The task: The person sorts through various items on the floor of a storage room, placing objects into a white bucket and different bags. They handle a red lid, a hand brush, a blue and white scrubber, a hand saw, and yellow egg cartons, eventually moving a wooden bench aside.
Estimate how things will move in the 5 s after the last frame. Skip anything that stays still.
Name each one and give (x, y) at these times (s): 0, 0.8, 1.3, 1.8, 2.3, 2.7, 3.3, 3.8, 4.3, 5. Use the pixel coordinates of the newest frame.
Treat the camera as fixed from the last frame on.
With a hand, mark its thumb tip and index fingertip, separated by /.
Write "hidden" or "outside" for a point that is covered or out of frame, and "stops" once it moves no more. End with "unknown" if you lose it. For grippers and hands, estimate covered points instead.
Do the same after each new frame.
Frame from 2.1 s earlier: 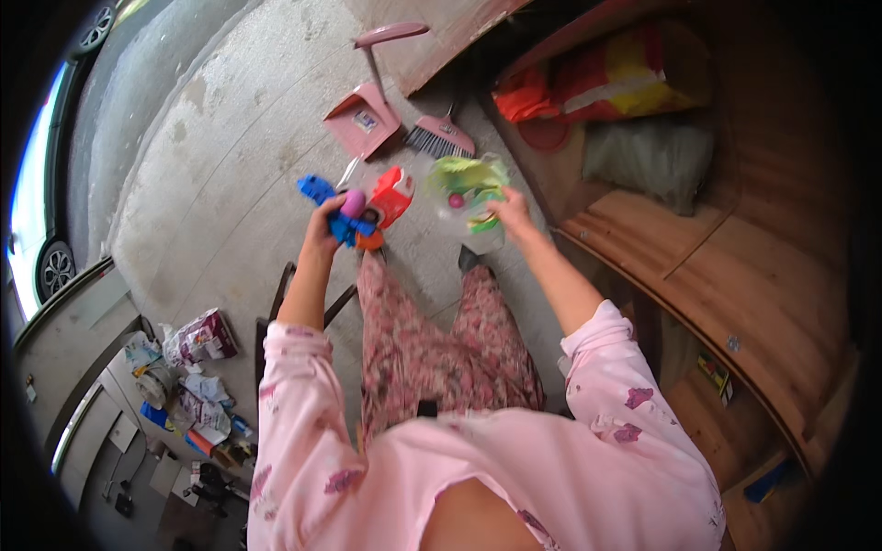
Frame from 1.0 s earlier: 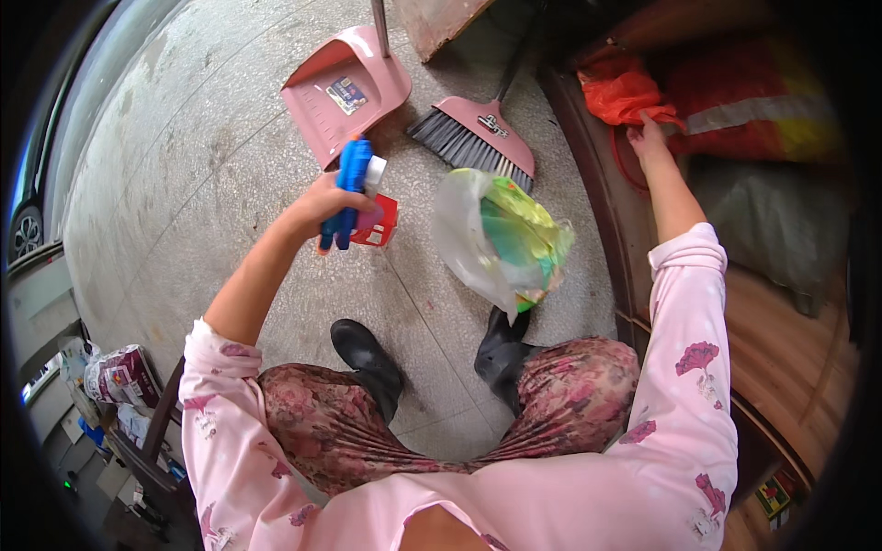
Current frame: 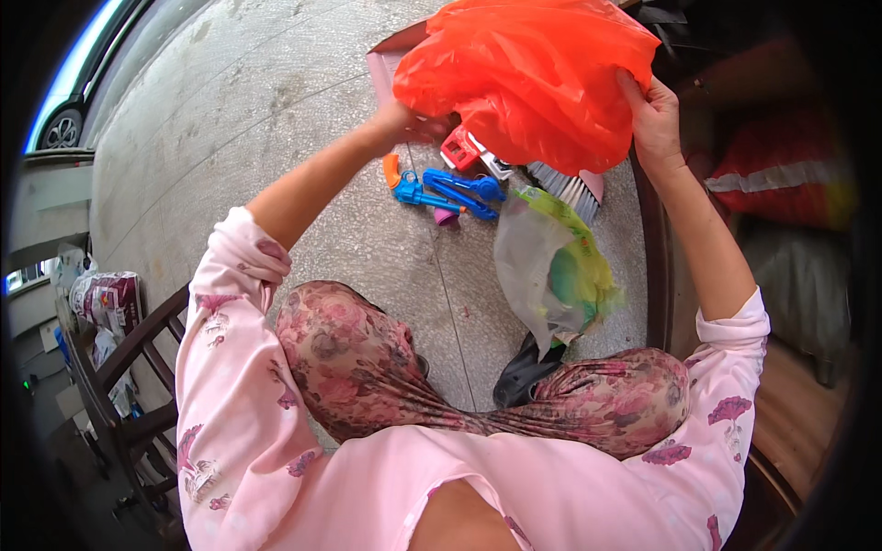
red plastic bag: (531, 80) (374, 14) (296, 84) (289, 160) (287, 173) (296, 171) (324, 159) (348, 152) (344, 146) (341, 145)
red and white toy truck: (473, 152) (473, 152) (473, 152) (473, 152) (461, 131) (467, 118) (387, 166) hidden hidden hidden
blue toy guns: (444, 191) (444, 191) (444, 191) (444, 191) (444, 191) (444, 191) (444, 191) (444, 191) (450, 168) (479, 95)
left hand: (428, 94)/(443, 95) (284, 127)/(290, 107) (229, 156)/(235, 157) (375, 164)/(337, 146) (371, 170)/(335, 162) (361, 172)/(345, 167) (313, 123)/(320, 125) (325, 130)/(314, 110) (323, 138)/(316, 113) (320, 132)/(310, 103)
right hand: (619, 71)/(609, 59) outside (453, 59)/(460, 60) (375, 223)/(390, 181) (487, 147)/(468, 112) (485, 119)/(476, 90) (396, 169)/(382, 148) (412, 143)/(412, 104) (469, 191)/(451, 173) (508, 97)/(496, 85)

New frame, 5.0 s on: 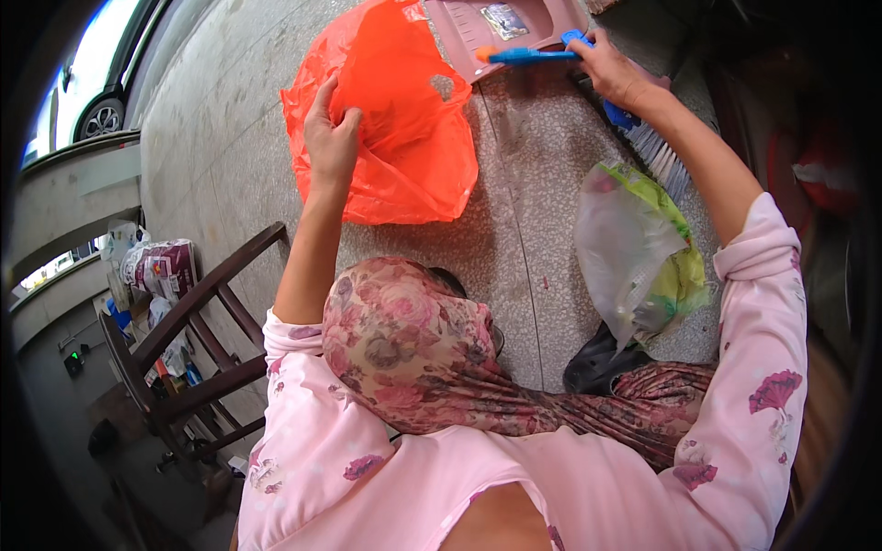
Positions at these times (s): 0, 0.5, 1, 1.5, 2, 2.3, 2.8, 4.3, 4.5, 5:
red plastic bag: (383, 121) (392, 127) (389, 115) (431, 125) (456, 105) (462, 106) (475, 103) (524, 97) (569, 100) (590, 88)
clear and green plastic packaging: (637, 251) (637, 251) (637, 251) (637, 251) (645, 240) (632, 230) (665, 213) (714, 273) stops
blue toy guns: (551, 58) (386, 135) (394, 135) (439, 138) (468, 124) (482, 121) hidden (560, 120) (609, 130) (648, 121)
pink spinning top toy: hidden hidden hidden (617, 178) hidden hidden hidden (795, 238) (771, 196) (720, 140)
left hand: (356, 108)/(341, 76) (356, 106)/(341, 74) (324, 115)/(314, 84) (409, 103)/(398, 63) (440, 95)/(434, 55) (451, 94)/(445, 51) (470, 92)/(466, 52) (514, 92)/(515, 45) (540, 106)/(544, 54) (565, 116)/(575, 58)
right hand: (580, 64)/(565, 50) (397, 73)/(400, 75) (484, 175)/(481, 166) (500, 77)/(497, 90) (641, 261)/(632, 246) (587, 206)/(584, 184) (622, 159)/(610, 153) (793, 246)/(782, 220) (766, 206)/(759, 186) (684, 141)/(688, 128)

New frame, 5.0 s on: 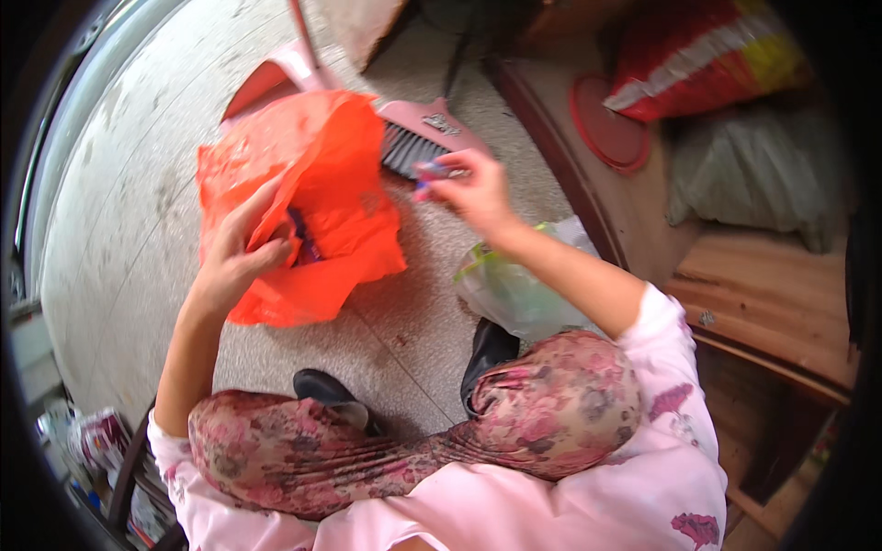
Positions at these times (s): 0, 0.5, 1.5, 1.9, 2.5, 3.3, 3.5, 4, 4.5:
red plastic bag: (300, 204) (320, 194) (303, 187) (291, 188) (276, 199) (251, 151) (333, 78) (747, 12) (695, 67)
blue toy guns: (303, 238) (306, 204) (278, 197) (263, 202) hidden hidden hidden hidden hidden
round red lid: (608, 124) (608, 124) (625, 112) (523, 117) (351, 153) (339, 143) hidden hidden hidden
left hand: (282, 247)/(283, 180) (270, 232)/(266, 164) (251, 204)/(238, 144) (243, 205)/(231, 149) (283, 233)/(284, 159) (79, 155)/(88, 105) outside unknown
right hand: (432, 184)/(433, 167) (552, 127)/(571, 113) (684, 110)/(680, 117) (617, 84)/(585, 95) (365, 107)/(357, 120) (433, 149)/(432, 134) (482, 116)/(494, 85) (541, 113)/(559, 91) (679, 128)/(695, 137)

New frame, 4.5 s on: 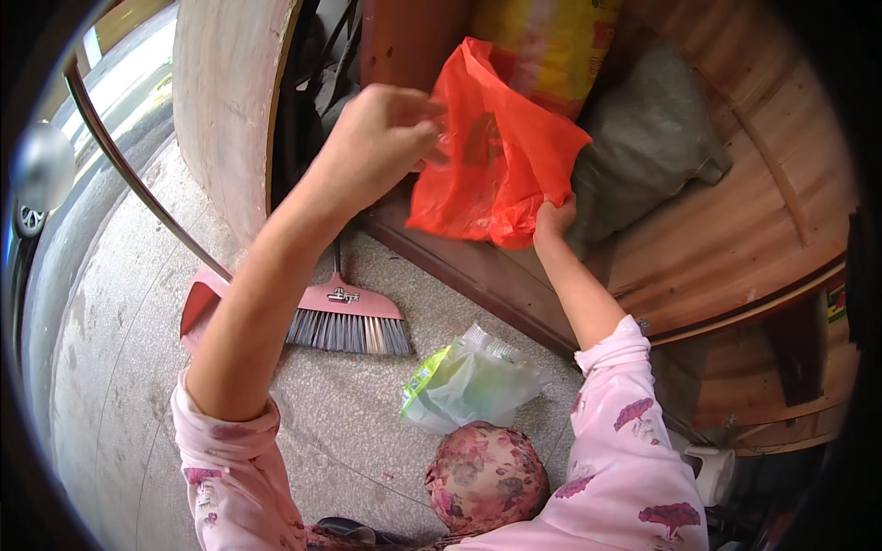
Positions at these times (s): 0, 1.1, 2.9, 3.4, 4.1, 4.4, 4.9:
red plastic bag: (493, 154) (441, 166) stops
clear and green plastic packaging: (469, 386) (432, 416) hidden hidden hidden hidden hidden
left hand: (436, 137)/(446, 115) (427, 394)/(445, 363) unknown
right hand: (537, 191)/(557, 185) (478, 397)/(454, 346) unknown

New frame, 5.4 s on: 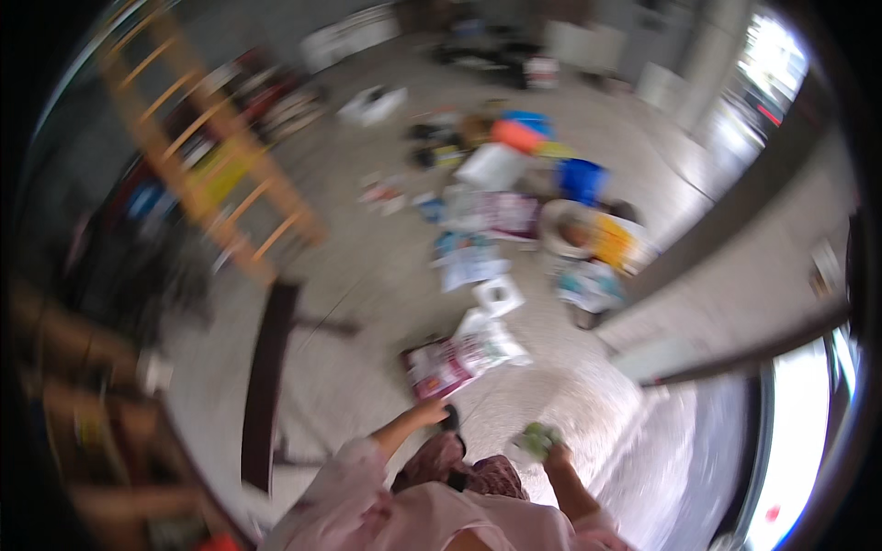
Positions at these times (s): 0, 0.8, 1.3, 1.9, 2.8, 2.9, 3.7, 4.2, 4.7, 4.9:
clear and green plastic packaging: (535, 441) (583, 343) hidden hidden (549, 358) (551, 353) (488, 357) (480, 365) hidden hidden
maroon and white rice sack: (458, 358) (458, 358) (458, 358) (458, 358) (458, 358) (458, 358) (440, 365) (472, 353) (464, 321) (475, 316)
left hand: (440, 413)/(438, 409) (495, 352)/(492, 349) (490, 262)/(485, 263) (462, 283)/(458, 286) (473, 371)/(468, 372) (473, 370)/(467, 370) (460, 354)/(457, 352) (464, 356)/(464, 353) (472, 336)/(472, 326) (479, 330)/(481, 322)
right hand: (545, 436)/(539, 433) (592, 351)/(591, 344) (537, 265)/(534, 255) (505, 301)/(499, 288) (563, 358)/(563, 358) (554, 348)/(554, 344) (493, 361)/(496, 359) (481, 370)/(476, 361) (453, 348)/(448, 343) (457, 351)/(454, 347)

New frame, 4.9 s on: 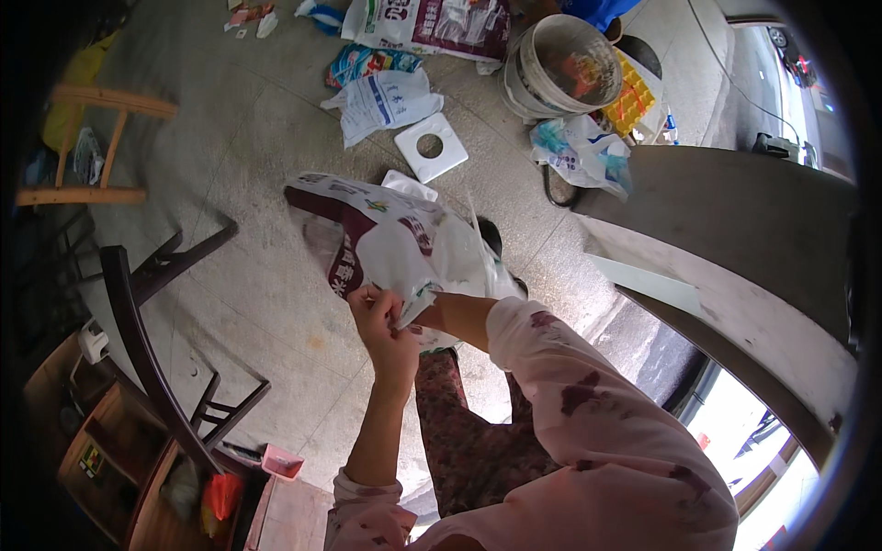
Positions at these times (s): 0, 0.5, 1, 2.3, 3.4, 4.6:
maroon and white rice sack: (393, 248) (446, 253) (388, 235) (347, 137) (330, 157) (319, 135)
white foam square with hole: (430, 147) (430, 147) (430, 147) (440, 147) (331, 111) hidden
left hand: (395, 319)/(396, 310) (387, 353)/(378, 349) (313, 262)/(317, 250) (307, 144)/(307, 113) (298, 171)/(301, 139) (301, 174)/(307, 146)
right hand: (369, 289)/(365, 276) (360, 287)/(360, 275) (339, 275)/(340, 274) (444, 182)/(440, 167) (365, 167)/(354, 143) (299, 197)/(300, 183)

